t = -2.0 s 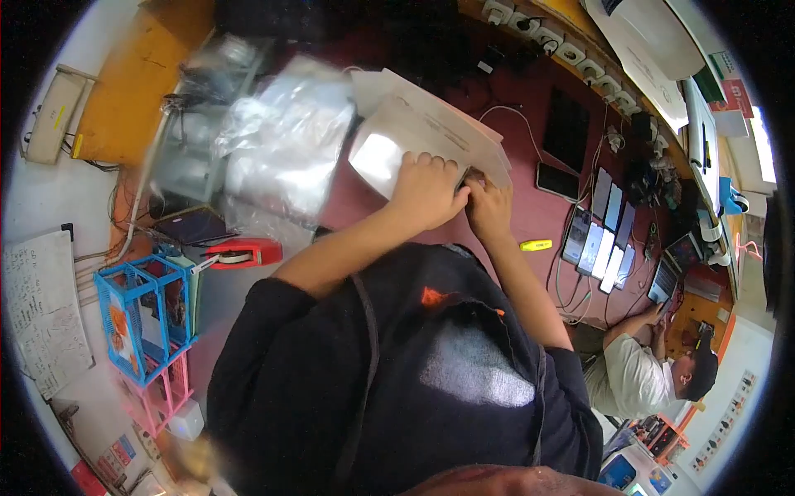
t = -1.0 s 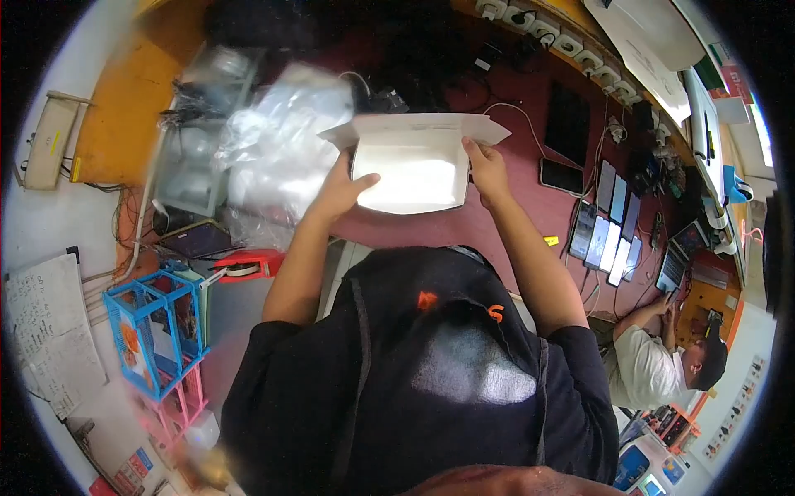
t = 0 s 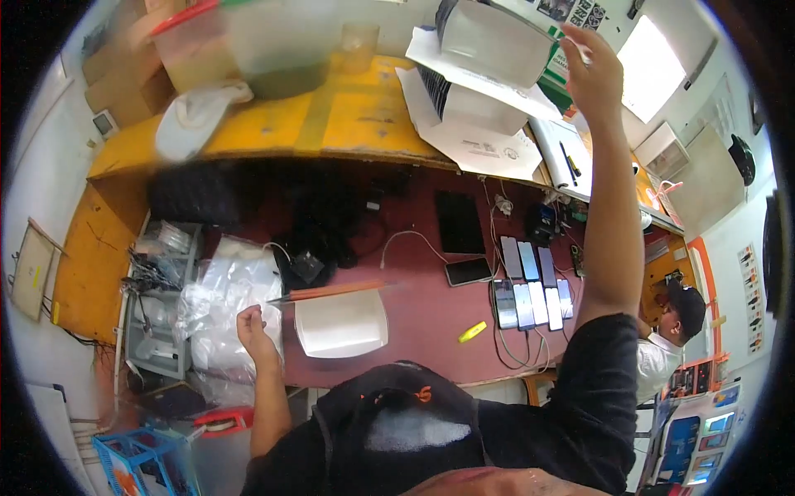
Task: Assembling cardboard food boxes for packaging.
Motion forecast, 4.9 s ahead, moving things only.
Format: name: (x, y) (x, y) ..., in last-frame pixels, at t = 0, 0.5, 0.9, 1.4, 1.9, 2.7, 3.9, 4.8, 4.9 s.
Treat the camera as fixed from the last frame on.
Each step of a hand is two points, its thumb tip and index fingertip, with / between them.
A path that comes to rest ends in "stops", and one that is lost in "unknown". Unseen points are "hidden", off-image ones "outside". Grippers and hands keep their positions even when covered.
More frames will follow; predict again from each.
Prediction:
navy and orange cardboard food box: hidden outside (481, 1) (491, 1) outside (723, 139) (546, 351) (529, 313) (528, 310)
left hand: (255, 312)/(257, 309) (245, 316)/(248, 315) (245, 313)/(246, 314) (243, 315)/(245, 316) (240, 316)/(241, 316) (236, 327)/(238, 328) (527, 364)/(522, 362) (530, 318)/(532, 300) (527, 306)/(532, 301)
right hand: (563, 38)/(564, 28) (528, 14)/(529, 15) (509, 23)/(514, 26) (516, 16)/(515, 21) (527, 21)/(509, 5) (701, 231)/(717, 231) (571, 344)/(579, 343) (526, 371)/(537, 358) (522, 368)/(537, 351)

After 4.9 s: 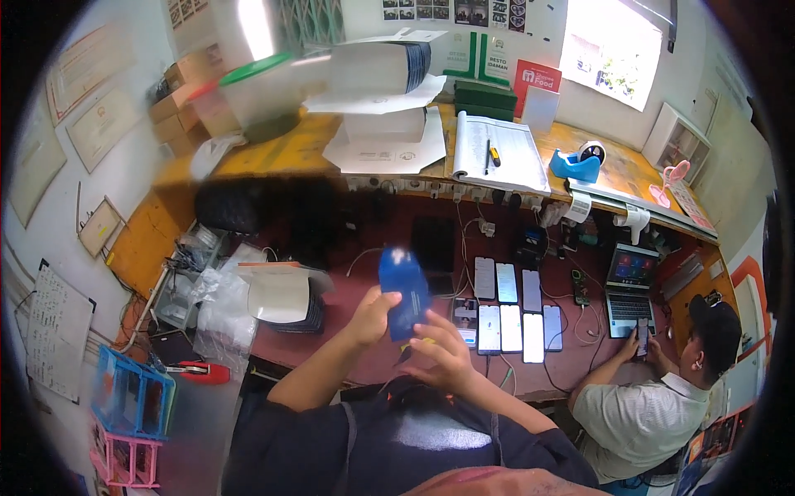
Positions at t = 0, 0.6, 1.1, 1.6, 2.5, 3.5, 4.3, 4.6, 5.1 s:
navy and orange cardboard food box: (404, 296) (399, 299) (397, 309) (393, 323) (418, 320) (412, 316) (369, 236) (306, 307) (284, 289)
left hand: (398, 290)/(415, 290) (404, 316)/(417, 305) (435, 357)/(441, 329) (388, 319)/(404, 314) (406, 351)/(412, 356) (412, 346)/(392, 344) (257, 292)/(246, 285) (253, 314)/(251, 304) (262, 315)/(260, 295)
right hand: (408, 366)/(408, 343) (423, 340)/(432, 315) (418, 336)/(447, 288) (453, 351)/(436, 330) (441, 331)/(437, 306) (424, 337)/(422, 321) (376, 285)/(394, 260) (337, 302)/(340, 282) (313, 290)/(309, 270)

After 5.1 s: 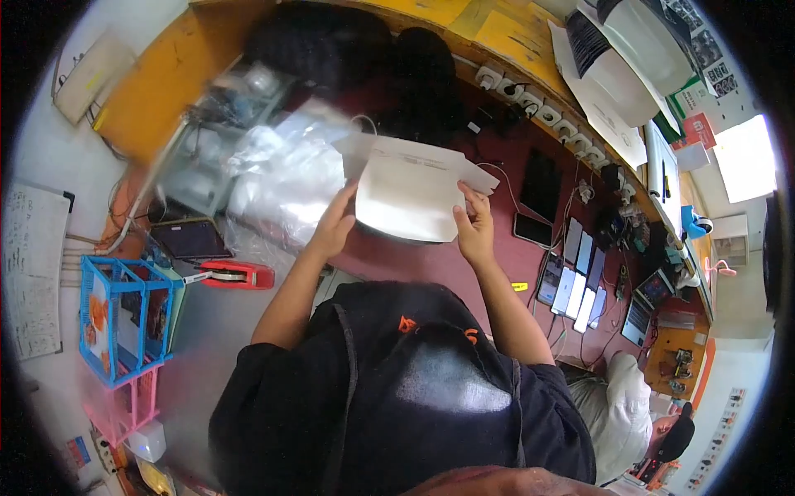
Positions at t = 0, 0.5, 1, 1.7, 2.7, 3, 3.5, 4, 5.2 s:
stack of nested cardboard food boxes: (404, 205) (395, 199) (386, 183) (378, 178) (391, 197) (390, 198) (388, 199) (394, 193) (402, 201)
navy and orange cardboard food box: (407, 192) (406, 198) (396, 180) (388, 176) (400, 190) (399, 190) (395, 191) (398, 190) (414, 202)
left hand: (359, 216)/(357, 185) (373, 233)/(368, 207) (408, 237)/(400, 234) (428, 206)/(414, 203) (352, 168)/(340, 168) (350, 158)/(351, 167) (349, 165)/(344, 173) (357, 205)/(348, 171) (330, 203)/(322, 188)
right hand: (455, 209)/(459, 184) (429, 230)/(443, 195) (421, 247)/(414, 233) (415, 241)/(413, 229) (447, 204)/(445, 192) (443, 181)/(433, 187) (430, 176)/(431, 194) (425, 215)/(451, 190) (678, 280)/(683, 278)

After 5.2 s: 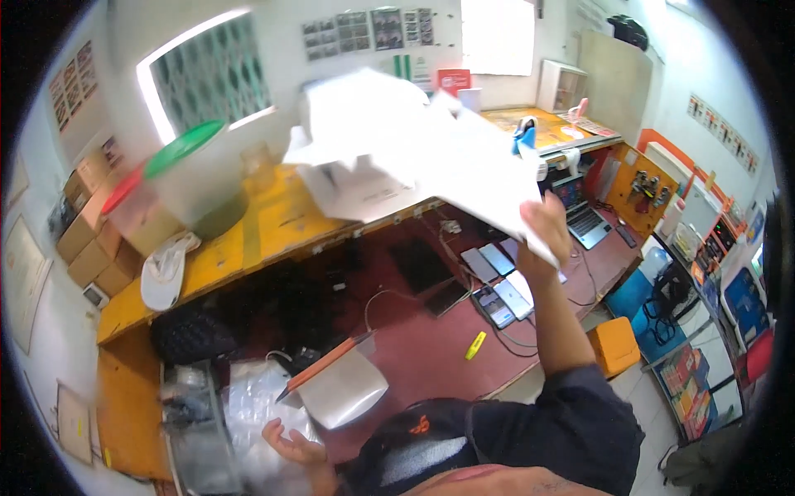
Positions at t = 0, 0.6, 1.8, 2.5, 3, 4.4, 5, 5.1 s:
navy and orange cardboard food box: (441, 149) (525, 338) (566, 309) (570, 313) (560, 326) (543, 328) (566, 322) (565, 317)
left hand: (293, 431)/(282, 426) (487, 382)/(483, 362) (565, 327)/(566, 318) (587, 327)/(584, 310) (553, 329)/(547, 314) (573, 332)/(563, 326) (570, 359)/(564, 363) (559, 355)/(552, 362)
right hand: (520, 224)/(522, 215) (535, 345)/(541, 345) (590, 348)/(596, 338) (587, 337)/(592, 316) (597, 347)/(598, 312) (584, 343)/(576, 318) (574, 309)/(570, 307) (585, 304)/(582, 300)

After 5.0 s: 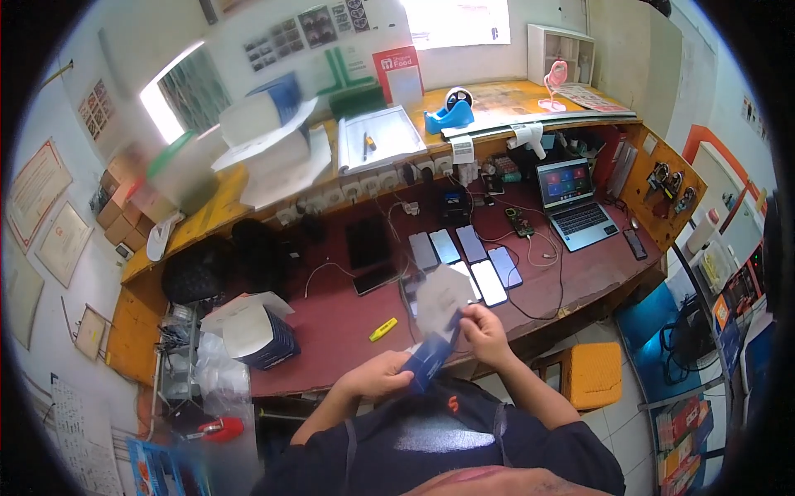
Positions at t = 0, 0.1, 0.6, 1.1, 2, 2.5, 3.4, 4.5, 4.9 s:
stack of nested cardboard food boxes: (257, 332) (257, 332) (257, 332) (257, 332) (278, 316) (298, 318) (280, 306) stops
navy and orange cardboard food box: (247, 327) (247, 327) (247, 327) (247, 327) (276, 313) hidden hidden hidden hidden
navy and orange cardboard food box: (436, 332) (436, 327) (410, 315) (408, 286) (321, 308) (293, 304) (281, 304) stops
left hand: (412, 375)/(417, 377) (409, 365)/(408, 370) (417, 354)/(394, 358) (375, 343)/(358, 325) (262, 338)/(257, 317) (279, 330)/(276, 313) (302, 335)/(295, 334) (306, 311)/(303, 314) (306, 312)/(300, 312)
right hand: (462, 321)/(458, 316) (473, 319)/(471, 313) (428, 353)/(425, 331) (433, 328)/(441, 299) (357, 308)/(355, 288) (310, 300)/(307, 282) (319, 342)/(311, 321) (315, 328)/(311, 320) (320, 323)/(316, 310)

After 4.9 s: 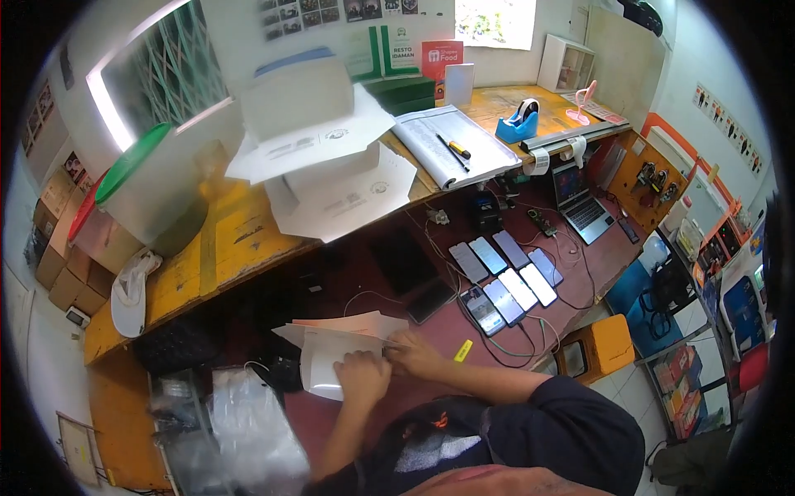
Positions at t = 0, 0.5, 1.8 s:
stack of nested cardboard food boxes: (338, 361) (362, 366) (369, 374)
navy and orange cardboard food box: (338, 357) (361, 361) (374, 371)
left hand: (382, 361)/(369, 363) (301, 367)/(319, 368) (357, 394)/(340, 390)
right hand: (395, 369)/(386, 354) (387, 328)/(386, 329) (400, 360)/(403, 335)

